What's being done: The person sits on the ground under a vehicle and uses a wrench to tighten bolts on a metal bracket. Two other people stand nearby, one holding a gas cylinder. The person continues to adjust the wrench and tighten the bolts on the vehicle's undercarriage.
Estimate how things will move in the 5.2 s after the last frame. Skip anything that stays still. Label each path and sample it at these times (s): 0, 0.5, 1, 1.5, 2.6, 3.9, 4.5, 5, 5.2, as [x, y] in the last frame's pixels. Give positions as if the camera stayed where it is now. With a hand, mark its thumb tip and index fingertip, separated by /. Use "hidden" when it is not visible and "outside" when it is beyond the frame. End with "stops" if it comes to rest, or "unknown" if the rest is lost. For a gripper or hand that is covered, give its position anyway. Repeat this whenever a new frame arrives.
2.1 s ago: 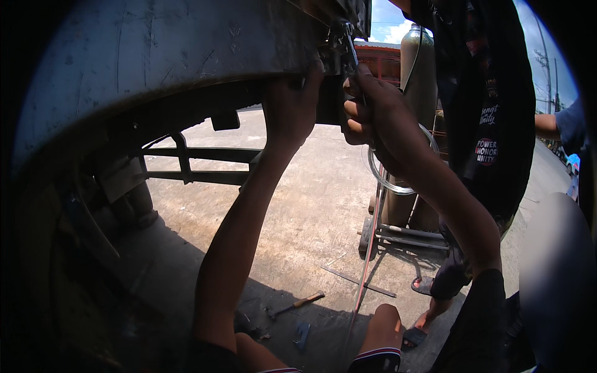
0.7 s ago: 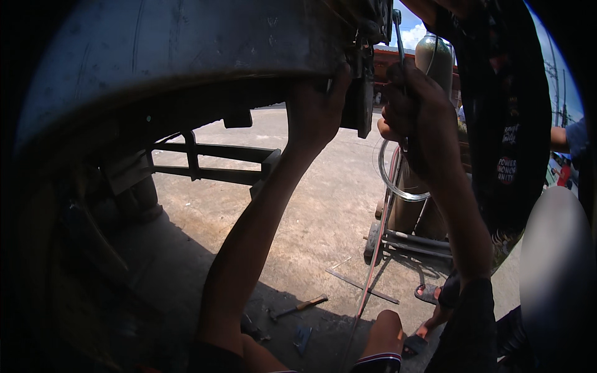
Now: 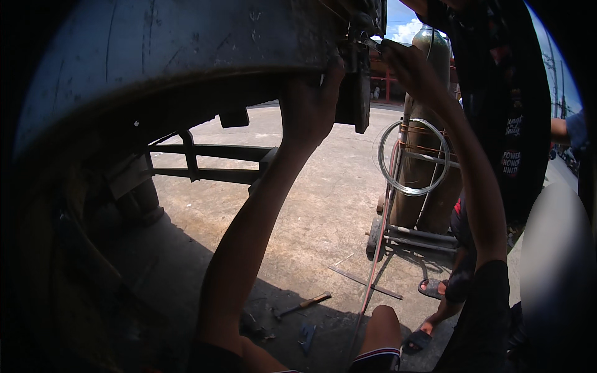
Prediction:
silver open-end wrench: [381, 47] [377, 35] [370, 62] [401, 113] [358, 72] [358, 43] [358, 59] [362, 81] [367, 88]
left hand: [347, 66]/[338, 84] [344, 64]/[333, 88] [341, 62]/[337, 75] [345, 62]/[336, 82] [329, 67]/[320, 80] [328, 67]/[318, 81] [324, 68]/[313, 80] [329, 62]/[322, 81] [326, 69]/[319, 81]
right hand: [385, 53]/[383, 50] [383, 44]/[381, 44] [370, 68]/[358, 90] [402, 125]/[395, 123] [368, 81]/[360, 77] [365, 43]/[357, 37] [370, 57]/[359, 55] [363, 93]/[345, 103] [374, 100]/[355, 114]

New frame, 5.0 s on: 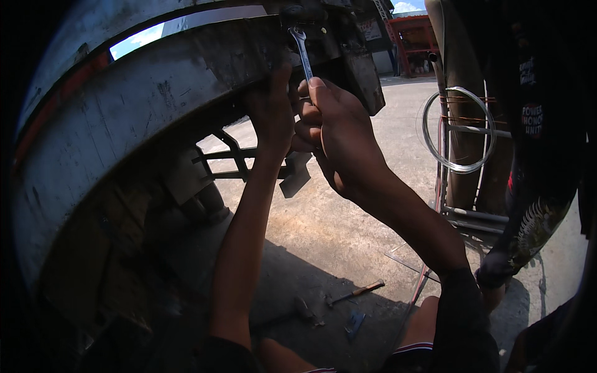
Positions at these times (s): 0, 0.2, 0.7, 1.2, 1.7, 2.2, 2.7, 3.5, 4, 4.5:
silver open-end wrench: [308, 73] [328, 75] [331, 50] [329, 40] [324, 85] [311, 108] [308, 97] [311, 76] [311, 85] [272, 92]
silver combination wrench: [297, 131] [297, 131] [296, 133] [299, 131] [284, 128] hidden hidden [293, 120] [293, 120] [280, 114]
left hand: [283, 64]/[287, 82] [286, 70]/[288, 81] [287, 69]/[287, 84] [292, 67]/[291, 83] [274, 97]/[277, 99] [266, 125]/[282, 124] [263, 121]/[271, 136] [281, 94]/[267, 127] [281, 94]/[268, 127] [273, 101]/[269, 123]
right hand: [312, 83]/[297, 99] [337, 85]/[328, 102] [336, 49]/[337, 54] [336, 38]/[331, 39] [326, 86]/[329, 84] [318, 99]/[314, 125] [311, 87]/[287, 109] [317, 72]/[329, 80] [318, 81]/[330, 93] [287, 81]/[256, 113]

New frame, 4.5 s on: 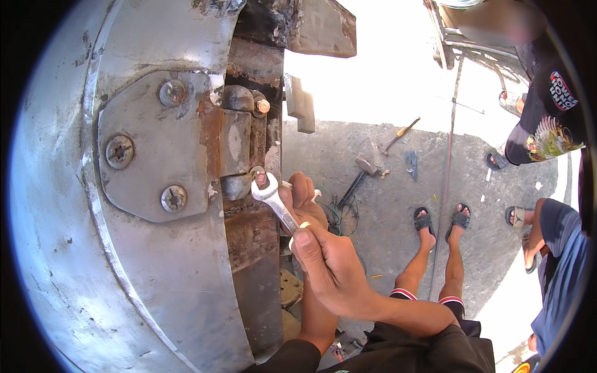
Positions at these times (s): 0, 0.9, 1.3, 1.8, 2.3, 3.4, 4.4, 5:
silver open-end wrench: [289, 221] [337, 178] [314, 144] [305, 159] [305, 179] [303, 175] [311, 183] [307, 227]
silver combination wrench: [291, 187] [304, 193] [299, 196] [299, 202] [298, 203] [294, 195] [293, 204] [294, 201]
left hand: [277, 188]/[292, 201] [286, 192]/[299, 209] [272, 197]/[296, 198] [279, 206]/[301, 198] [274, 204]/[297, 197] [280, 198]/[297, 209] [277, 213]/[286, 170] [300, 209]/[295, 185]
right hand: [303, 230]/[301, 248] [351, 191]/[347, 179] [339, 131]/[330, 127] [326, 146]/[316, 145] [328, 179]/[320, 172] [313, 176]/[318, 174] [325, 188]/[332, 186] [307, 243]/[305, 254]

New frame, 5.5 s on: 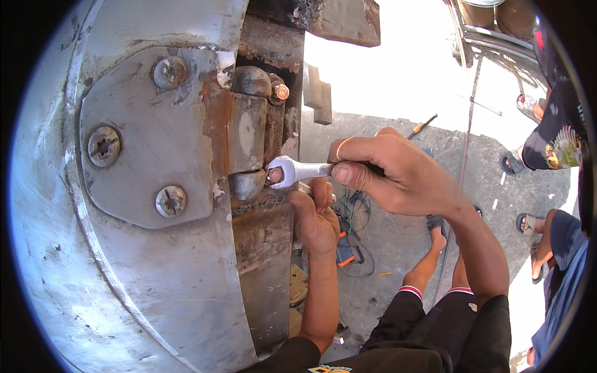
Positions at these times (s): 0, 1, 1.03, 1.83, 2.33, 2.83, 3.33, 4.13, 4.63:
silver open-end wrench: [323, 170] [320, 183] [322, 181] [284, 244] [432, 197] [372, 187] [349, 162] [344, 124] [369, 144]
silver combination wrench: [305, 187] [304, 190] [304, 190] [304, 186] [341, 192] [330, 191] [311, 174] [308, 138] [316, 145]
left hand: [286, 196]/[299, 152] [284, 204]/[309, 170] [283, 204]/[309, 171] [303, 176]/[295, 153] [276, 178]/[291, 159] [241, 168]/[250, 162] [236, 164]/[255, 124] [251, 159]/[277, 122] [251, 166]/[273, 131]
right hand: [332, 175]/[348, 182] [333, 193]/[335, 195] [334, 190]/[337, 194] [287, 258]/[278, 287] [431, 209]/[416, 229] [345, 199]/[344, 200] [317, 173]/[313, 181] [313, 132]/[312, 129] [338, 141]/[341, 138]

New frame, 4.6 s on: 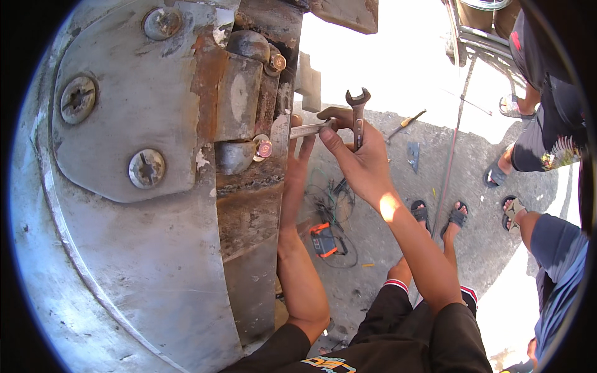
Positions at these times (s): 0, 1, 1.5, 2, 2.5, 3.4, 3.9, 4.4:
silver open-end wrench: [358, 131] [300, 130] [306, 159] [328, 181] [303, 142] [311, 151] [302, 148] [326, 191]
silver combination wrench: [306, 130] [300, 119] hidden hidden hidden [303, 152] [298, 126] hidden
left hand: [240, 149]/[264, 116] [312, 127]/[321, 127] [292, 139]/[297, 145] [275, 138]/[289, 137] [301, 138]/[304, 150] [267, 145]/[270, 154] [300, 143]/[297, 150] [265, 139]/[271, 144]
right hand: [328, 126]/[330, 124] [312, 124]/[328, 123] [307, 159]/[316, 167] [332, 180]/[331, 206] [310, 143]/[324, 149] [318, 165]/[324, 167] [303, 152]/[309, 162] [321, 192]/[318, 208]

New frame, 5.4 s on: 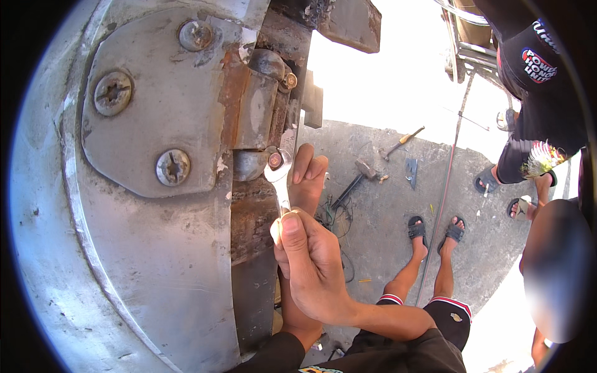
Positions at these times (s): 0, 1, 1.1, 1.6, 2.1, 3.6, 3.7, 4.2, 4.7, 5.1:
silver open-end wrench: [285, 206] [285, 203] [288, 201] [327, 170] [322, 151] [321, 164] [318, 171] [321, 189] [331, 150] [325, 140]
silver combination wrench: hidden [321, 180] [324, 177] hidden hidden [312, 181] [309, 191] stops
left hand: [258, 152]/[268, 154] [271, 140]/[277, 146] [259, 145]/[269, 147] [321, 153]/[327, 163] [299, 148]/[301, 162] [279, 156]/[286, 168] [273, 165]/[279, 177] [289, 157]/[303, 149] [281, 174]/[304, 190] [284, 173]/[301, 199]
right hand: [291, 216]/[283, 244] [317, 186]/[314, 202] [295, 215]/[288, 242] [329, 175]/[333, 180] [330, 153]/[333, 161] [329, 164]/[331, 182] [326, 170]/[329, 191] [328, 195]/[327, 225] [342, 152]/[360, 162] [333, 142]/[356, 143]

